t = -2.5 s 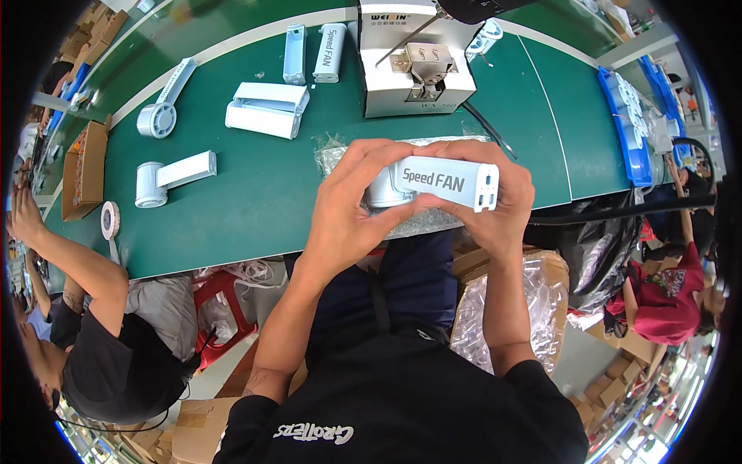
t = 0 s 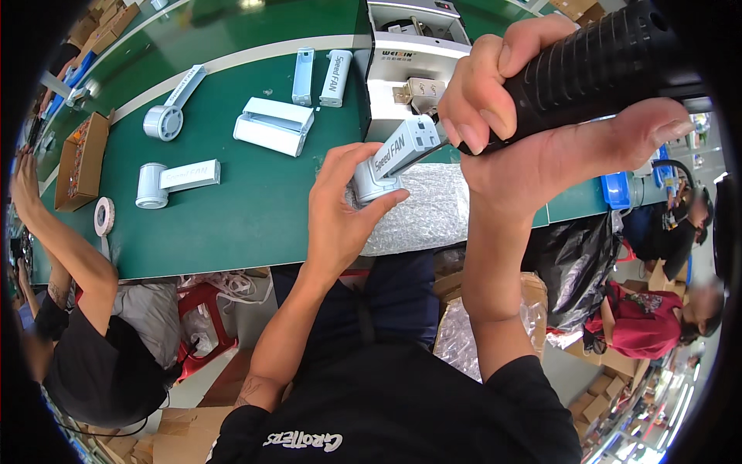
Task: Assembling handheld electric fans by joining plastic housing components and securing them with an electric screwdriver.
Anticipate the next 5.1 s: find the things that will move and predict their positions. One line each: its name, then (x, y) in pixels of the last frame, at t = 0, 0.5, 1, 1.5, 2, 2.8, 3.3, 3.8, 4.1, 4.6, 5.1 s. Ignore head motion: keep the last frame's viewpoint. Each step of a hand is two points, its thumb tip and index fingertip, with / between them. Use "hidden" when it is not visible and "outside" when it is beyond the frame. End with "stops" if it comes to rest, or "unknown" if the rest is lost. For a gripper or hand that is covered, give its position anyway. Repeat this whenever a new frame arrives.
black electric screwdriver: (580, 75) (597, 39) (578, 37) (580, 68) (559, 57) (554, 25) (569, 60) (555, 33) (577, 66) (563, 23) outside
light blue handheld fan: (390, 160) (376, 153) (377, 150) (380, 152) (383, 158) (370, 148) (372, 149) (367, 150) (396, 154) (232, 185) (181, 159)
left hand: (401, 195)/(381, 150) (395, 187)/(367, 146) (396, 187)/(368, 145) (398, 189)/(370, 145) (400, 191)/(377, 145) (392, 184)/(362, 143) (393, 185)/(363, 143) (395, 184)/(366, 140) (406, 187)/(382, 140) (227, 186)/(224, 170) (295, 154)/(281, 152)
right hand: (681, 184)/(513, 51) (694, 132)/(572, 9) (685, 99)/(561, 19) unknown

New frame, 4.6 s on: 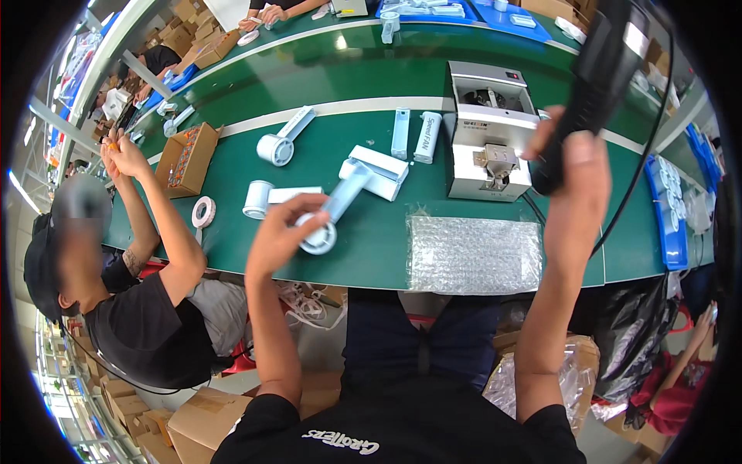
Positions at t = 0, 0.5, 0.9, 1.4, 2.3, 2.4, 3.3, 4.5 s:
black electric screwdriver: (597, 87) (482, 73) stops
light blue handheld fan: (330, 215) (290, 184) stops
light blue fan handle housing: (373, 183) (367, 183) (363, 199) (390, 201) (408, 220) (411, 218) (486, 189) (488, 228)
round light blue fan head: hidden (547, 131) (585, 157) (458, 257) (484, 226) (487, 226) (457, 222) (445, 234)
left hand: (327, 215)/(325, 201) (388, 199)/(376, 195) (366, 209)/(354, 200) (398, 221)/(386, 190) (403, 235)/(403, 209) (404, 232)/(403, 208) (452, 230)/(480, 175) (466, 255)/(465, 207)
right hand: (573, 140)/(547, 121) (595, 154)/(589, 121) (589, 169)/(596, 145) (460, 245)/(452, 244) (465, 221)/(468, 210) (468, 221)/(472, 211) (461, 220)/(479, 179) (479, 248)/(486, 204)

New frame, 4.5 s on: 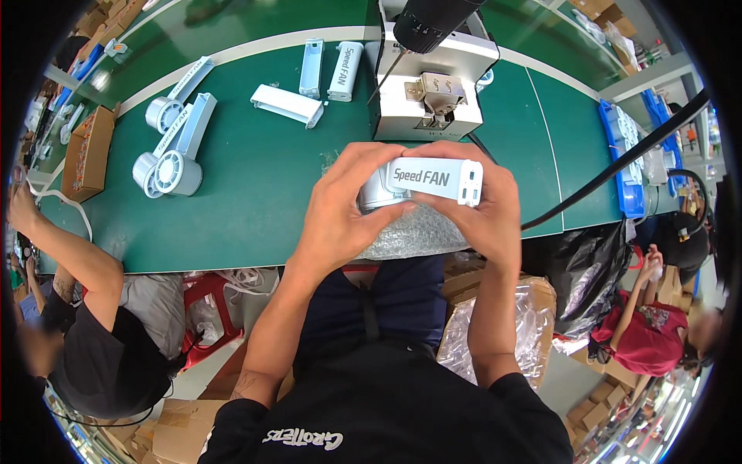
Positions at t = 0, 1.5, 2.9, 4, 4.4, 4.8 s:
black electric screwdriver: (435, 19) (638, 106) (633, 61) (573, 42) (610, 30) (620, 50)
light blue fan handle housing: (435, 179) (400, 129) (399, 124) (401, 133) (389, 125) (396, 125)
round light blue fan head: (378, 189) (380, 174) stops
left hand: (406, 209)/(402, 151) (403, 186)/(377, 133) (402, 183)/(377, 130) (405, 188)/(382, 133) (401, 182)/(374, 132) (404, 182)/(378, 129)
right hand: (423, 201)/(430, 147) (708, 280)/(608, 62) unknown

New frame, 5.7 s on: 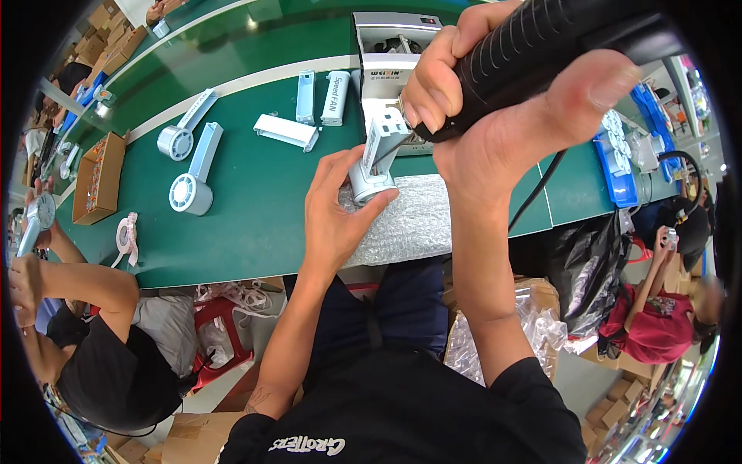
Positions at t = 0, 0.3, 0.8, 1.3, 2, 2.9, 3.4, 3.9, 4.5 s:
black electric screwdriver: (533, 56) (595, 87) (605, 97) (627, 137) (516, 76) (546, 74) (594, 90) (404, 7) (404, 7)
light blue fan handle housing: (384, 139) (395, 140) (440, 164) (419, 142) (390, 149) (410, 154) (276, 142) (251, 131) (251, 131)
light blue fan handle housing: (286, 132) (286, 132) (286, 132) (286, 132) (286, 132) (286, 132) (286, 132) (301, 127) (265, 166)
round light blue fan head: (371, 183) (373, 179) (409, 171) (383, 179) (378, 188) (388, 192) (273, 199) (213, 162) (213, 162)
round light blue fan head: (462, 93) (462, 93) (462, 93) (462, 93) (462, 93) (462, 93) (462, 93) (462, 93) (569, 166)
left hand: (395, 195)/(365, 148) (386, 194)/(355, 159) (378, 197)/(375, 183) (400, 208)/(382, 154) (399, 199)/(369, 158) (409, 203)/(382, 160) (286, 193)/(265, 167) (303, 138)/(296, 120) (287, 179)/(260, 160)
right hand: (642, 58)/(464, 36) (691, 227)/(541, 67) (683, 242)/(548, 88) (707, 286)/(595, 101) (644, 178)/(501, 42) (633, 101)/(485, 58) (601, 107)/(543, 71) (517, 103)/(508, 66) (587, 167)/(569, 133)

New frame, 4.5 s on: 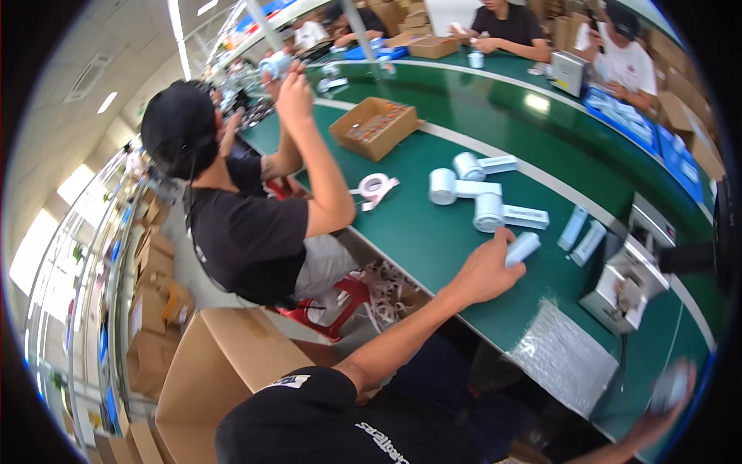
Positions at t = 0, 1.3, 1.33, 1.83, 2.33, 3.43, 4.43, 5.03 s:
black electric screwdriver: (693, 258) (693, 258) (693, 258) (693, 258) (693, 258) (693, 258) (694, 310) (674, 264)
light blue fan handle housing: (521, 248) (578, 282) (578, 282) (583, 276) (603, 314) (604, 335) (580, 306) (588, 301)
round light blue fan head: (669, 389) (544, 405) (550, 385) (564, 337) (575, 336) (572, 334) (558, 323) (564, 322)
left hand: (518, 266)/(509, 238) (569, 275)/(578, 269) (568, 274)/(577, 269) (572, 272)/(575, 256) (587, 334)/(595, 302) (562, 355)/(586, 312) (554, 339)/(568, 302) (560, 335)/(573, 296)
right hand: (677, 396)/(686, 363) (549, 417)/(549, 409) (560, 375)/(559, 366) (561, 314)/(571, 307) (585, 343)/(617, 314) (586, 344)/(608, 316) unknown

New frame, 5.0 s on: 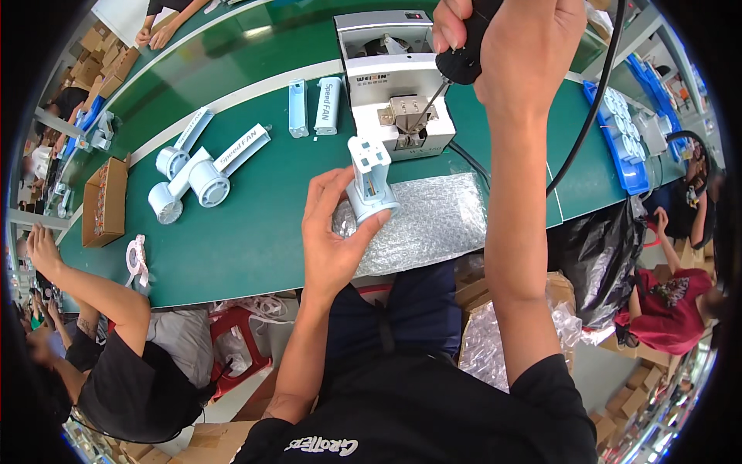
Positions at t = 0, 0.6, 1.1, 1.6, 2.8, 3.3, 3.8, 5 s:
black electric screwdriver: (470, 44) (520, 79) (450, 81) (573, 58) (482, 38) (486, 64) (528, 66) (481, 65)
light blue fan handle housing: (370, 167) (379, 151) (379, 156) (376, 151) (376, 154) (381, 154) (384, 152) (376, 154)

